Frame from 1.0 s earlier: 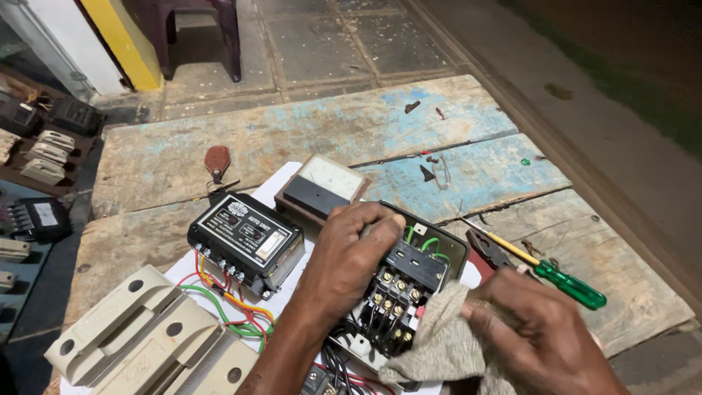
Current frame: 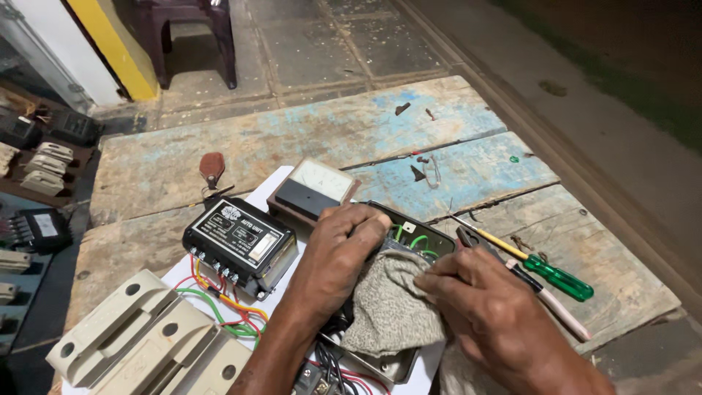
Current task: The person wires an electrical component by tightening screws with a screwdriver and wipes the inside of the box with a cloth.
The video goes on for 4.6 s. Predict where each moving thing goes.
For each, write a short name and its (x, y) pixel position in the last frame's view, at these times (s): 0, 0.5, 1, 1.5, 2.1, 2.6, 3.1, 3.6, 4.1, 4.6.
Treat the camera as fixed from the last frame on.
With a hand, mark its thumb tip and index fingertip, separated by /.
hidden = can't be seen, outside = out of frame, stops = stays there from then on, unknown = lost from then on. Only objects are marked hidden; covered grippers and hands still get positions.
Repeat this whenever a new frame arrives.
grey knitted cloth: (395, 307) (376, 294) (414, 293) (404, 308) (392, 316) (399, 320) (438, 313) (439, 313) (449, 313) (445, 316)
open metal starter box with contactor: (393, 294) (378, 293) (374, 296) (367, 302) (357, 313) (357, 315) (371, 303) (373, 301) (373, 294) (379, 292)
left hand: (382, 223)/(380, 231) (382, 221)/(378, 234) (381, 219)/(378, 232) (379, 201)/(362, 247) (382, 203)/(372, 249) (381, 204)/(371, 252) (385, 224)/(388, 242) (371, 254)/(381, 227) (370, 258)/(383, 231) (376, 260)/(386, 230)
right hand: (439, 310)/(421, 288) (397, 282)/(393, 258) (416, 257)/(412, 243) (390, 268)/(381, 251) (377, 289)/(358, 268) (388, 280)/(361, 259) (409, 246)/(401, 238) (392, 241)/(392, 236) (419, 254)/(419, 248) (420, 262)/(424, 263)

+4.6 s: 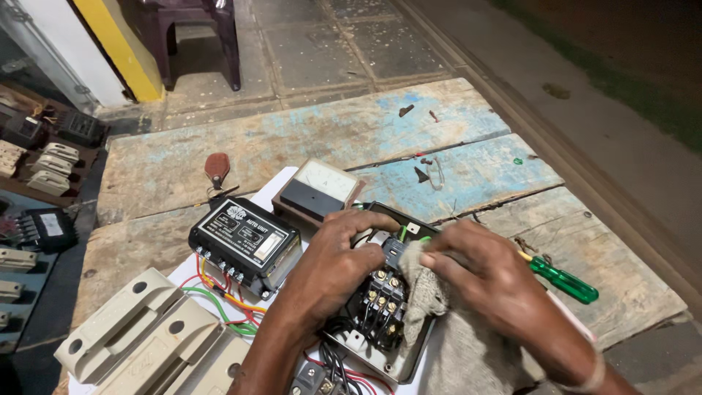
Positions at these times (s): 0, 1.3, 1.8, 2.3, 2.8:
grey knitted cloth: (452, 318) (426, 329) (428, 323) (451, 348) hidden
right hand: (427, 264)/(430, 265) (441, 315)/(439, 299) (442, 297)/(439, 282) (474, 323)/(462, 312) (427, 328)/(429, 308)

